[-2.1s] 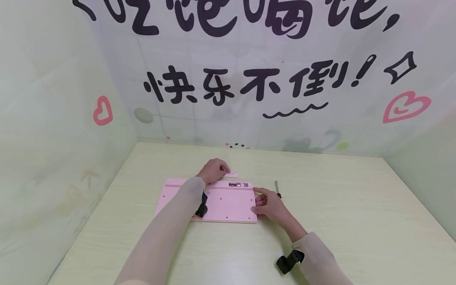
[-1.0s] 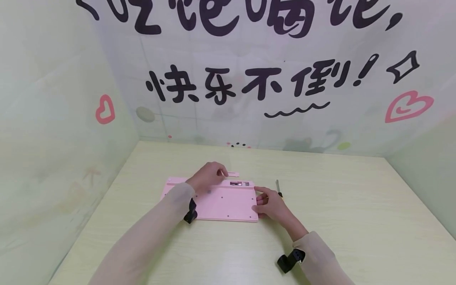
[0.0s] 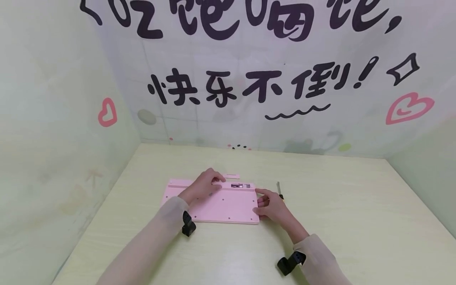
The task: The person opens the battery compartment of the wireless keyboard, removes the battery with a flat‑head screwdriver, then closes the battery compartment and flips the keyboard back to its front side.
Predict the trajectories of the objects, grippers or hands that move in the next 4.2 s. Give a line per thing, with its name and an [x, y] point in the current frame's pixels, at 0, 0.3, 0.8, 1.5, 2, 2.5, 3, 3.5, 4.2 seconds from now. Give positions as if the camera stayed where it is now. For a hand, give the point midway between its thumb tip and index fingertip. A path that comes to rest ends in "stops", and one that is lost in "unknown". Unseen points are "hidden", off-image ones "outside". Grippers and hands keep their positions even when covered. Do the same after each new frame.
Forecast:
screwdriver with yellow handle: [281, 196] [281, 196] [281, 196] [281, 196] [281, 196] [281, 196] [281, 196] [277, 207] [274, 206]
right hand: [255, 201] [255, 201] [262, 189] [279, 181] [285, 190] [286, 200] [284, 204] stops

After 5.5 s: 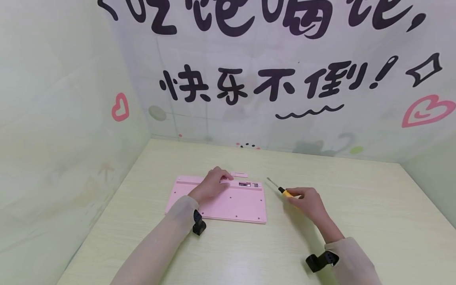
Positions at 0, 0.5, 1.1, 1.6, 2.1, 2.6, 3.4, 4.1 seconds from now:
screwdriver with yellow handle: [286, 193] [281, 191] [278, 188] [275, 186] [273, 186] [272, 181] [270, 179] [268, 175]
right hand: [289, 196] [285, 193] [281, 189] [279, 187] [277, 188] [276, 181] [274, 178] [271, 175]

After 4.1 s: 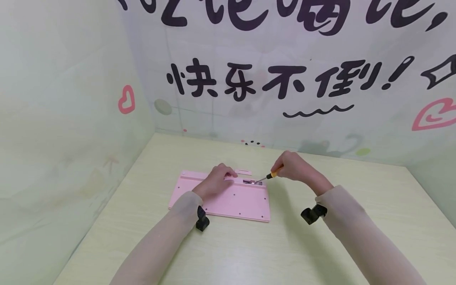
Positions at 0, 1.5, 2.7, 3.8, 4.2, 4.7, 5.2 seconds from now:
screwdriver with yellow handle: [274, 174] [278, 179] [278, 180] [277, 194] [277, 196] [283, 199] [291, 201]
left hand: [236, 180] [235, 180] [236, 180] [236, 181] [237, 180] [250, 184] [253, 185]
right hand: [277, 174] [281, 178] [282, 180] [279, 196] [278, 199] [283, 201] [291, 204]

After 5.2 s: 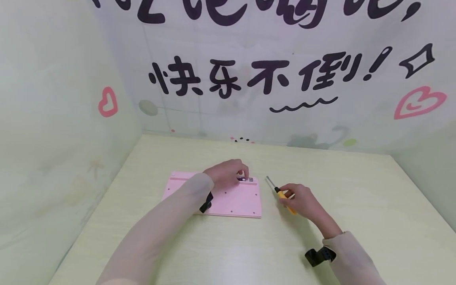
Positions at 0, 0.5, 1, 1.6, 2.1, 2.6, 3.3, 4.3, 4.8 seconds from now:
screwdriver with yellow handle: [281, 195] [285, 197] [285, 198] [284, 199] [284, 199] [284, 199] [280, 183] stops
right hand: [281, 198] [285, 199] [285, 199] [285, 200] [284, 200] [285, 197] [267, 194] [257, 195] [257, 195]

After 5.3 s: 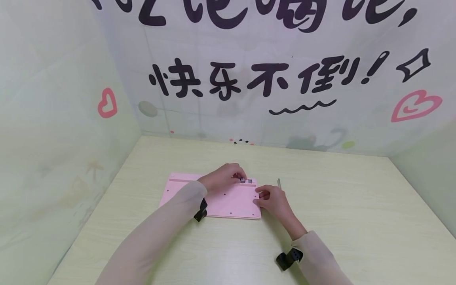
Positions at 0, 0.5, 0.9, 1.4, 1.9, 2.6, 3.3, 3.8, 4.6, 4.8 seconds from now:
small dark battery: [240, 179] [240, 176] [238, 175] [233, 174] [225, 172] [211, 167] [209, 169] stops
left hand: [244, 180] [246, 179] [245, 178] [238, 176] [231, 174] [215, 169] stops

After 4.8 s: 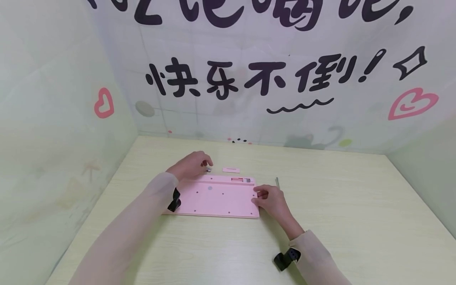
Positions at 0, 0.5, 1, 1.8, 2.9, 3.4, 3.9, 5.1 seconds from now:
left hand: [210, 168] [209, 175] [208, 178] stops
right hand: [254, 196] [254, 197] [254, 196] [254, 196] [252, 173] [245, 171] [239, 168] [235, 169]

